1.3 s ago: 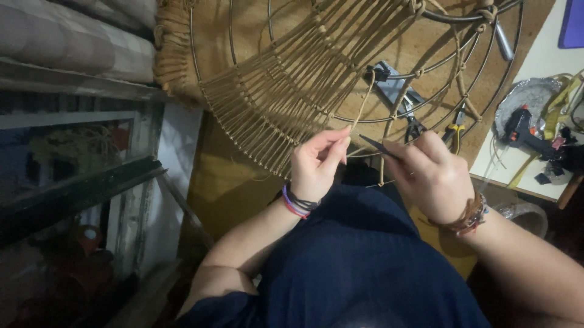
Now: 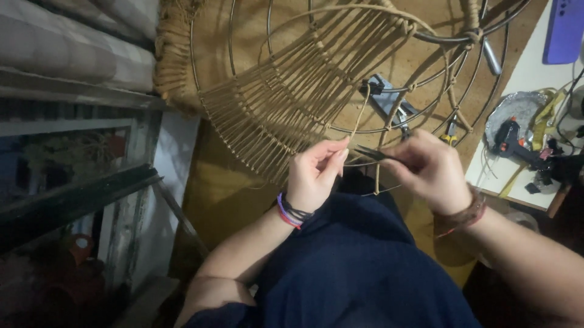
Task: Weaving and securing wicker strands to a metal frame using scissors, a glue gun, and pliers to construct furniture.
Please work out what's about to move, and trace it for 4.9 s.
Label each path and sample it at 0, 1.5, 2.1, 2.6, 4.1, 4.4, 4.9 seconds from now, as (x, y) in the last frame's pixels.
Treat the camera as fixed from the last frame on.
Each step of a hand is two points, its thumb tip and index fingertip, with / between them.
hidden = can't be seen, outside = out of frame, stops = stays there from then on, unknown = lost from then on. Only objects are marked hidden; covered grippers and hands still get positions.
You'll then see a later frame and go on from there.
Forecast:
black tweezers: (375, 154) (372, 150) (366, 143) (366, 142) (362, 146) (362, 144) (357, 144)
long wicker strand: (351, 137) (350, 133) (348, 129) (349, 129) (346, 131) (346, 130) (341, 130)
left hand: (345, 152)/(351, 142) (342, 150)/(348, 137) (339, 148)/(344, 137) (340, 150)/(345, 138) (336, 149)/(342, 136) stops
right hand: (385, 164)/(388, 157) (380, 158)/(383, 152) (376, 157)/(381, 152) (383, 155)/(381, 150) (374, 160)/(372, 152) (375, 158)/(376, 150) (367, 161)/(369, 156)

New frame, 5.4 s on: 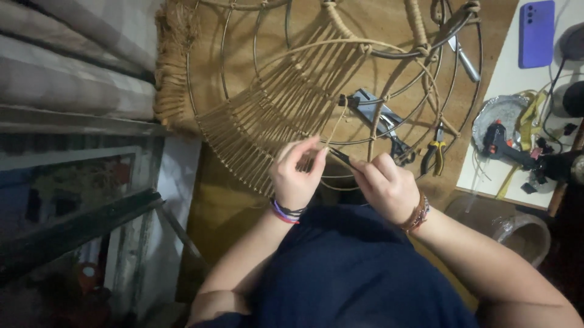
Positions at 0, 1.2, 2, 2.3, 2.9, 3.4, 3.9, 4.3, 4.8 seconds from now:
black tweezers: (343, 158) hidden (410, 96) stops
grey stapler: (374, 111) (374, 111) (399, 121) (439, 166) (371, 167) (372, 167) (371, 167) (370, 168) (392, 164)
long wicker strand: (328, 142) (332, 156) (323, 150) (324, 152) (348, 148) (352, 150) (351, 151) stops
left hand: (326, 148)/(320, 137) (333, 162)/(332, 159) (320, 158)/(321, 155) (320, 159)/(323, 157) (344, 151)/(346, 152) (345, 151)/(349, 154) (344, 153)/(348, 157) (343, 154)/(347, 156) (343, 157)/(348, 147)
right hand: (356, 165)/(355, 160) (407, 130)/(403, 121) (403, 142)/(420, 129) (448, 194)/(435, 169) (363, 189)/(367, 168) (363, 183)/(363, 161) (361, 181)/(364, 164) (360, 186)/(363, 162) (380, 184)/(383, 167)

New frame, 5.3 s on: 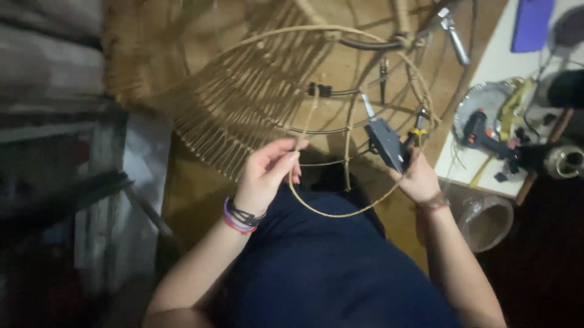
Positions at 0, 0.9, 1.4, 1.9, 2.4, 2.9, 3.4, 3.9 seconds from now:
grey stapler: (387, 145) (352, 84) stops
yellow and black pliers: (417, 132) (428, 122) (431, 128) (430, 167) (357, 156) (358, 149) (359, 152) (396, 157)
long wicker strand: (297, 147) (307, 142) (317, 135) (319, 137) (322, 135) (326, 136) (321, 140) (330, 144)
left hand: (294, 154)/(302, 143) (309, 151)/(317, 144) (317, 145)/(325, 138) (316, 150)/(319, 144) (316, 145)/(317, 138) (325, 147)/(323, 143) (327, 150)/(321, 146) (330, 152)/(336, 151)
right hand: (386, 169)/(405, 153) (411, 142)/(437, 130) (415, 145)/(437, 142) (410, 187)/(412, 172) (361, 171)/(353, 140) (365, 158)/(356, 133) (372, 164)/(360, 128) (394, 173)/(392, 142)

